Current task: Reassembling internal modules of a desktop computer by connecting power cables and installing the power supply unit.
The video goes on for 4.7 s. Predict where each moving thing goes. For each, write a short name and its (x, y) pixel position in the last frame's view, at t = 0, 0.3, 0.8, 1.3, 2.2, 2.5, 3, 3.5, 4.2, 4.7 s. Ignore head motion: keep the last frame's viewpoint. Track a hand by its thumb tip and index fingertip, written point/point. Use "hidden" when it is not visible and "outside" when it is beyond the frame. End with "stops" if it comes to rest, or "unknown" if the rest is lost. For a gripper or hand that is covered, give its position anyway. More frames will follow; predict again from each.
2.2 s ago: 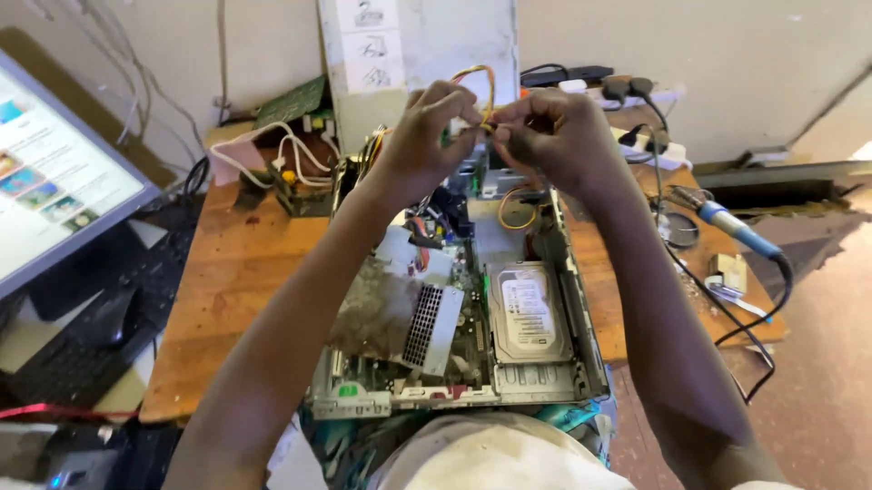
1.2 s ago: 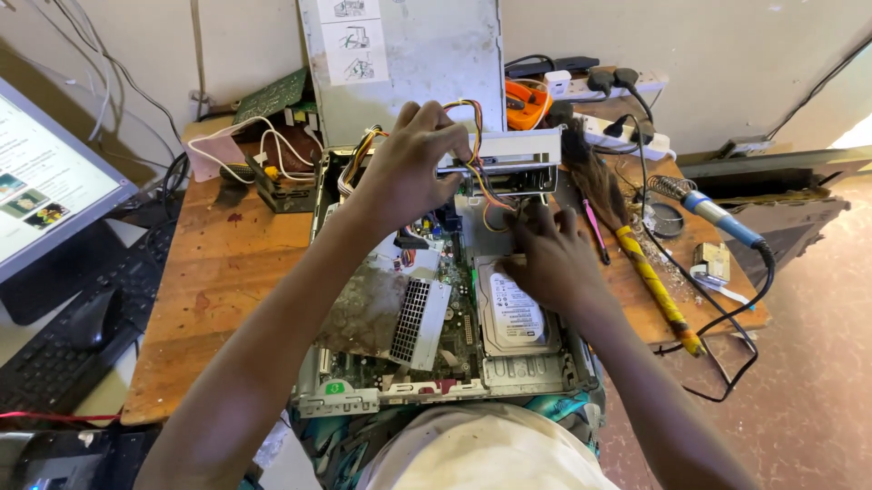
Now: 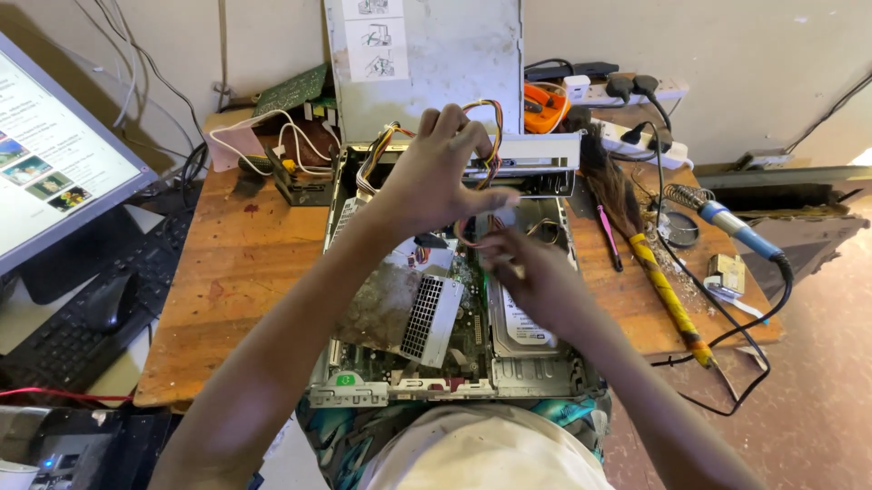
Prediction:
optical drive with yellow label: (523, 155) (523, 155) (521, 163) (521, 173) (512, 181) (512, 184) (510, 185) (509, 185) (518, 179) (512, 185)
multicolored power cable bundle: (490, 152) (492, 154) (496, 148) (503, 166) (503, 207) (502, 205) (498, 205) (492, 201) (493, 206) (468, 220)
left hand: (508, 205)/(486, 160) (464, 216)/(480, 159) (465, 205)/(485, 165) (469, 217)/(489, 187) (463, 235)/(475, 233) (499, 261)/(483, 225) (494, 262)/(488, 208) (521, 301)/(538, 292) (497, 297)/(497, 283) (484, 244)/(500, 229)
right hand: (492, 271)/(481, 247) (479, 260)/(475, 223) (569, 196)/(587, 179) (573, 186)/(581, 158) (564, 218)/(571, 202) (564, 216)/(574, 202) (545, 219)/(570, 201) (541, 223)/(572, 200) (540, 221)/(572, 201) (548, 239)/(569, 221)

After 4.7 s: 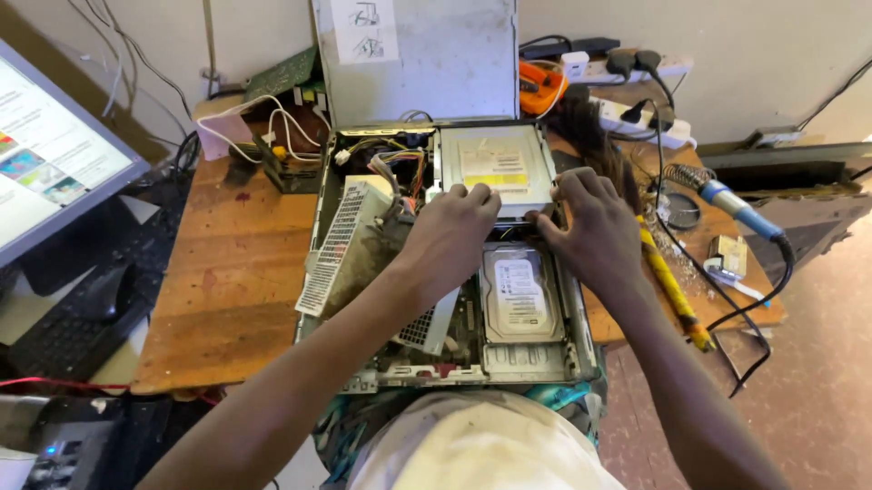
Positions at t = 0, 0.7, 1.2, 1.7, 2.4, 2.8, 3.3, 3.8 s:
silver power supply unit: (368, 265) (368, 265) (328, 247) (336, 256) (435, 232) (486, 242) (523, 268) (515, 267)
multicolored power cable bundle: (456, 204) (475, 206) (476, 208) (473, 211) (361, 250) stops
left hand: (473, 229)/(489, 213) (398, 261)/(338, 179) (318, 263)/(289, 211) (324, 252)/(284, 204) (464, 233)/(395, 170) (571, 333)/(522, 237) (337, 292)/(295, 267) (335, 297)/(314, 274)
right hand: (538, 222)/(560, 203) (509, 220)/(525, 195) (502, 214)/(502, 206) (496, 222)/(498, 207) (418, 370)/(483, 221) (518, 306)/(550, 223) (601, 257)/(575, 241) (546, 258)/(569, 215)

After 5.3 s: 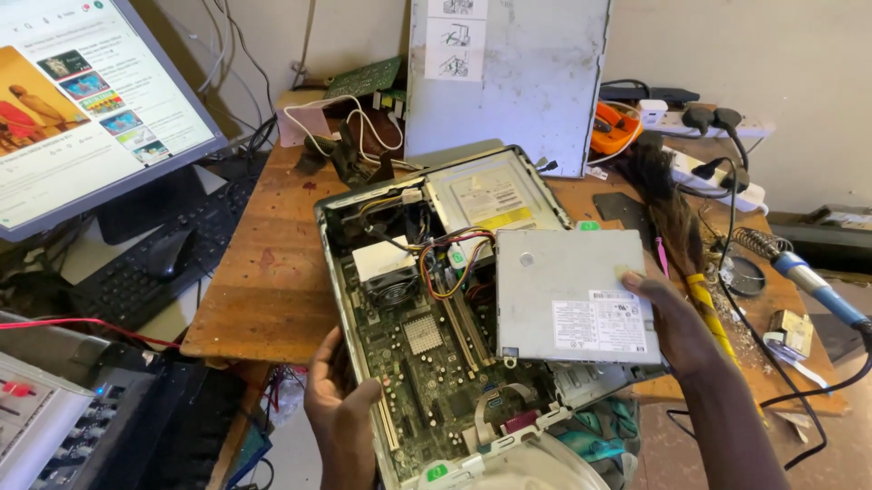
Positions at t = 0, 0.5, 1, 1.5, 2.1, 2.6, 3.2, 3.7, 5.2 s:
silver power supply unit: (572, 295) (558, 248) (552, 242) (548, 218) (557, 201) (572, 198) (610, 206) (592, 212) (584, 218)
open desktop computer case: (470, 320) (458, 303) (457, 303) (455, 296) (495, 291) stops
left hand: (381, 384)/(342, 331) (426, 389)/(360, 357) (268, 253)/(268, 237) (302, 302)/(281, 291) (345, 265)/(327, 250) (570, 201)/(521, 179) (599, 189)/(564, 201) (583, 193)/(525, 191) (571, 207)/(514, 198)
right hand: (628, 283)/(609, 296) (594, 215)/(567, 226) (648, 214)/(619, 208) (633, 168)/(608, 178) (650, 169)/(648, 163) (599, 203)/(625, 186) (639, 192)/(633, 207) (629, 187)/(622, 187) (632, 183)/(629, 181)

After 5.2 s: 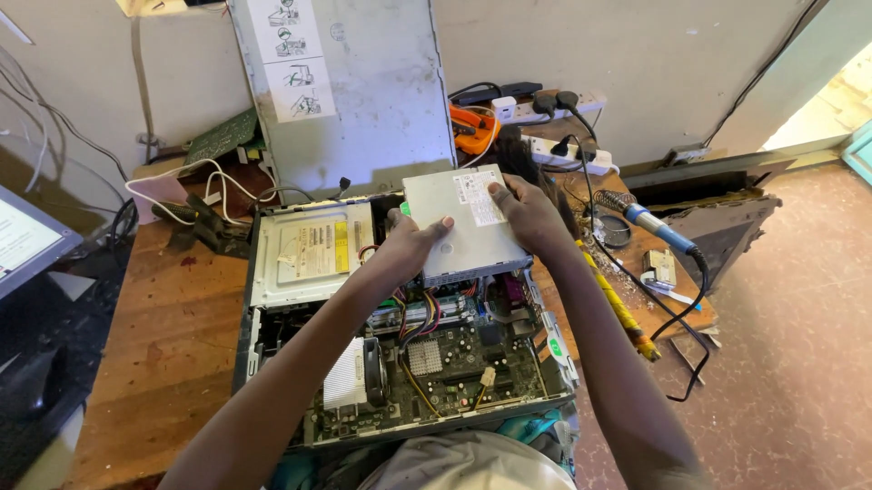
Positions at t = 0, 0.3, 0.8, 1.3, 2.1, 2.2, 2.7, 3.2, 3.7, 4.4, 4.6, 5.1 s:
left hand: (447, 219)/(399, 222) (446, 218)/(398, 219) (454, 214)/(395, 216) (469, 214)/(419, 218) (454, 227)/(412, 223) (454, 222)/(409, 220) (469, 223)/(428, 216) (426, 217)/(401, 218) (429, 219)/(413, 216) (430, 225)/(425, 216) (425, 229)/(421, 228) (427, 229)/(428, 227)
right hand: (494, 183)/(495, 180) (495, 183)/(497, 180) (491, 190)/(485, 188) (496, 188)/(490, 181) (503, 187)/(495, 179) (504, 188)/(496, 179) (504, 183)/(498, 176) (534, 197)/(516, 192) (523, 242)/(515, 221) (532, 255)/(528, 222) (536, 256)/(540, 221) (541, 256)/(551, 216)

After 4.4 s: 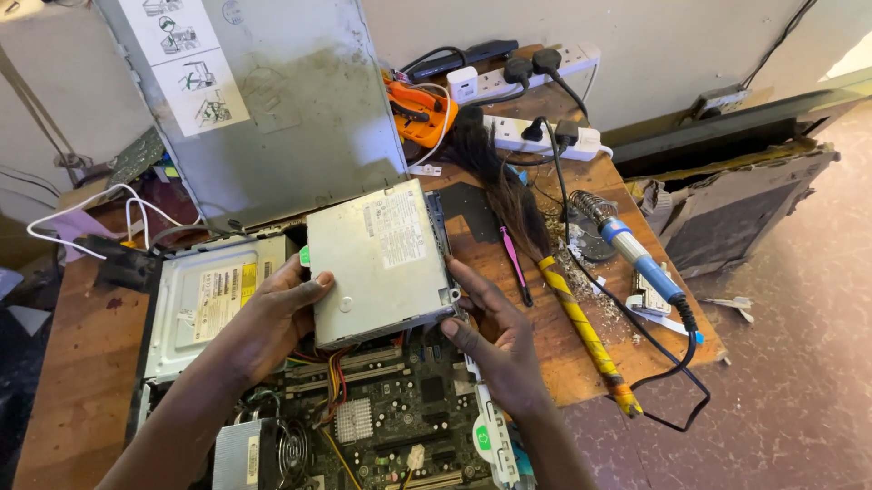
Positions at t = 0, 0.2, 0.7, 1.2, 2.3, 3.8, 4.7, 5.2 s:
silver power supply unit: (379, 263) (385, 261) (397, 258) (401, 257) (411, 251) (408, 265) (402, 260) (390, 251)
left hand: (329, 277)/(339, 252) (323, 282)/(339, 264) (335, 274)/(350, 260) (351, 269)/(354, 245) (349, 254)/(358, 237) (358, 281)/(297, 231) (284, 260)/(271, 221) (357, 259)/(330, 238)
right hand: (443, 324)/(455, 263) (452, 321)/(474, 257) (463, 318)/(488, 251) (487, 291)/(490, 249) (482, 263)/(473, 244) (482, 249)/(472, 240) (427, 201)/(423, 215) (420, 180)/(432, 172)

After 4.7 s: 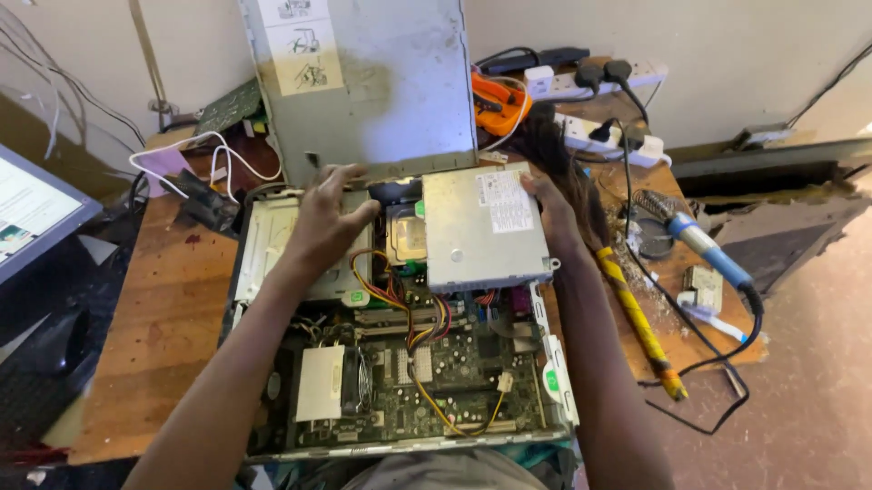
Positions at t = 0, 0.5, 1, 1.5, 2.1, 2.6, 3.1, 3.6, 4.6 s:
silver power supply unit: (485, 226) (475, 218) (490, 195) (480, 199) (471, 207) (467, 206) (464, 199) (465, 200) (476, 185)
left hand: (380, 212)/(371, 176) (456, 215)/(421, 199) (458, 210)/(439, 169) (436, 205)/(421, 170) (429, 217)/(406, 171) (417, 224)/(400, 172) (435, 218)/(395, 169) (441, 216)/(397, 160) (459, 193)/(409, 147)
right hand: (520, 174)/(511, 188) (513, 156)/(517, 154) (518, 141)/(516, 145) (498, 146)/(508, 156) (502, 152)/(509, 144) (503, 149)/(507, 140) (502, 140)/(505, 133) (495, 145)/(501, 134) (510, 132)/(515, 124)

